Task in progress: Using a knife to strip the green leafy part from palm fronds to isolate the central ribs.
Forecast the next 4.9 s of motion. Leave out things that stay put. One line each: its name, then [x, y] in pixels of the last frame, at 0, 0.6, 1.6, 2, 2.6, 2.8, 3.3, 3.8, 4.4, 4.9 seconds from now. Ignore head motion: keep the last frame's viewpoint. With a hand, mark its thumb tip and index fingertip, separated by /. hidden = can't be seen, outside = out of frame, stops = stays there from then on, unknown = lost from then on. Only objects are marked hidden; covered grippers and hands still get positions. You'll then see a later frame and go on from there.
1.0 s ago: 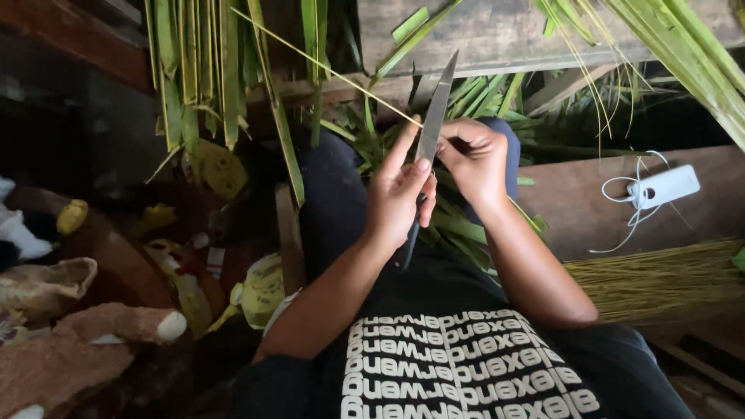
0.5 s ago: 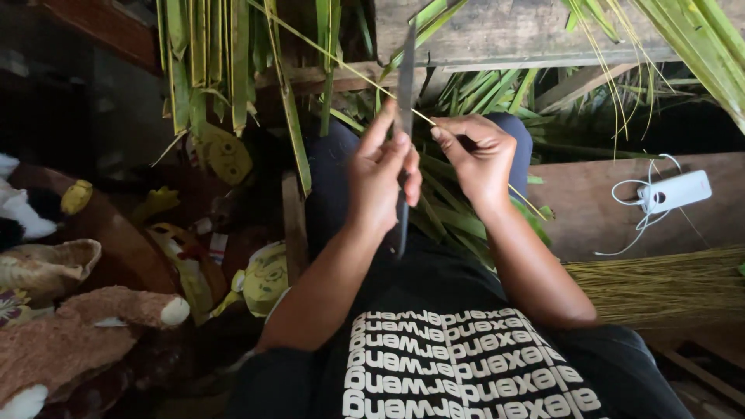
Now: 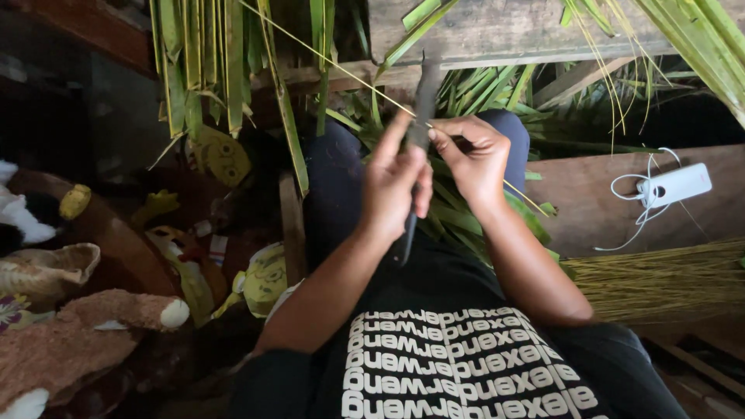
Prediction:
knife with dark handle: [418, 145] [419, 149] [386, 134] [383, 121] [432, 155] [416, 147] [395, 138] [419, 147] [426, 151] [420, 149]
thin yellow-green palm rib: [384, 95] [391, 106] [395, 113] [394, 110] [395, 106] [391, 112] [392, 104] [389, 116] stops
left hand: [416, 149]/[403, 111] [419, 164]/[413, 118] [385, 139]/[375, 106] [383, 136]/[363, 98] [433, 166]/[420, 120] [417, 153]/[411, 114] [397, 140]/[378, 96] [421, 162]/[409, 117] [428, 164]/[420, 121] [418, 159]/[411, 121]
right hand: [429, 134]/[431, 131] [438, 142]/[435, 133] [431, 136]/[428, 132] [431, 140]/[428, 134] [438, 146]/[437, 143] [437, 148]/[431, 144] [447, 147]/[439, 147] [428, 145]/[424, 139] stops

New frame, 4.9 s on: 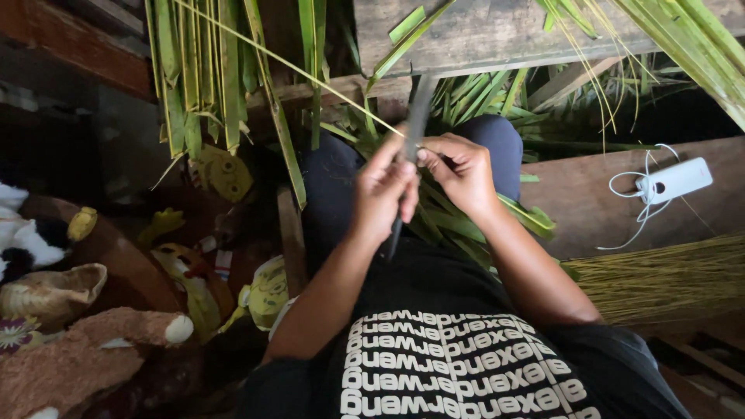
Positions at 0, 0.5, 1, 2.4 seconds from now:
knife with dark handle: [410, 154] [421, 161] [399, 151] [357, 127]
left hand: [408, 164]/[400, 127] [422, 175]/[410, 132] [399, 155]/[392, 119] [358, 132]/[346, 104]

